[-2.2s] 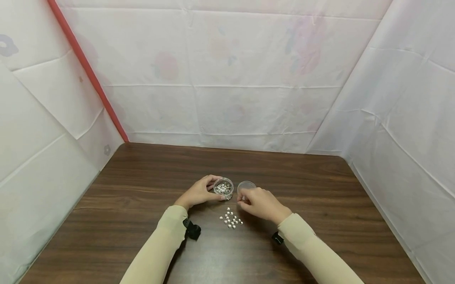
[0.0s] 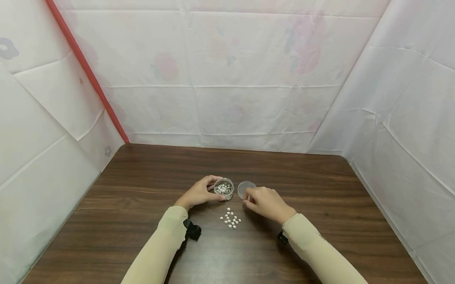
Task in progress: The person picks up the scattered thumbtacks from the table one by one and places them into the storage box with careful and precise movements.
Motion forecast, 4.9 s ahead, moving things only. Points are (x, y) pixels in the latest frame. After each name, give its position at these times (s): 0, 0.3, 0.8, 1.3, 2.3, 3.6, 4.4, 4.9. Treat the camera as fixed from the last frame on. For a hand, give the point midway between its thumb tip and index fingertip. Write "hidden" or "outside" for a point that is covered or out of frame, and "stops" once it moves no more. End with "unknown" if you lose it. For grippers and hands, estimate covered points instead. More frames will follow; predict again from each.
silver thumbtack: (245, 200) (243, 197) (234, 189) (226, 185) hidden hidden hidden hidden
right hand: (239, 202) (237, 198) (229, 191) (221, 187) (223, 193) unknown

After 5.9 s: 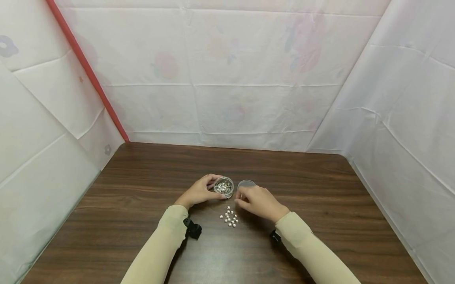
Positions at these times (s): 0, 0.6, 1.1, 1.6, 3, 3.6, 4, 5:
silver thumbtack: (235, 199) (229, 187) (225, 184) hidden hidden hidden hidden hidden
silver thumbtack: (235, 215) (235, 215) (235, 215) (235, 215) (235, 215) (235, 215) (236, 215) (236, 206)
right hand: (231, 202) (224, 189) (220, 186) (219, 187) (232, 208) (232, 214) (230, 217) (231, 209)

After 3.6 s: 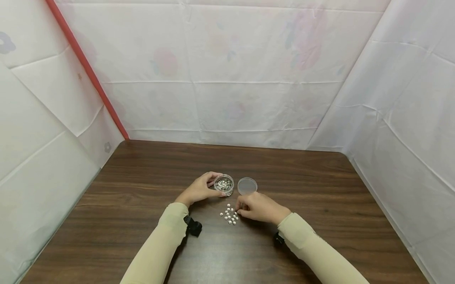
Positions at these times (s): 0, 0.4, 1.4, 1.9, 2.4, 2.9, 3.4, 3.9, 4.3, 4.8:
silver thumbtack: (235, 213) (236, 213) (235, 204) (232, 190) (229, 183) hidden hidden hidden hidden hidden
right hand: (231, 212) (230, 215) (230, 207) (228, 191) (223, 185) (223, 185) (225, 190) (227, 200) (226, 207) (226, 210)

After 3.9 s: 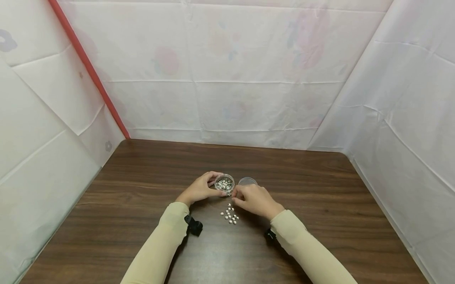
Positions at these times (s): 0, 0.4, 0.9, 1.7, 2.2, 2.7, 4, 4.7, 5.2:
silver thumbtack: (232, 209) (232, 209) (232, 209) (232, 208) (232, 206) (233, 197) (228, 183) hidden hidden
right hand: (227, 199) (226, 207) (226, 210) (227, 209) (227, 207) (228, 199) (222, 185) (226, 193) (231, 203)

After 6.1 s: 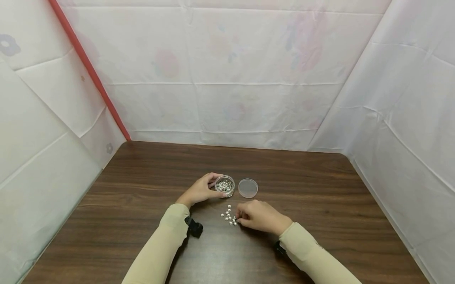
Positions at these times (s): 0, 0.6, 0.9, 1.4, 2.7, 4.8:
silver thumbtack: (237, 219) (238, 220) (238, 218) (239, 210) (230, 185) hidden
right hand: (232, 221) (233, 222) (233, 221) (234, 212) (224, 187) unknown

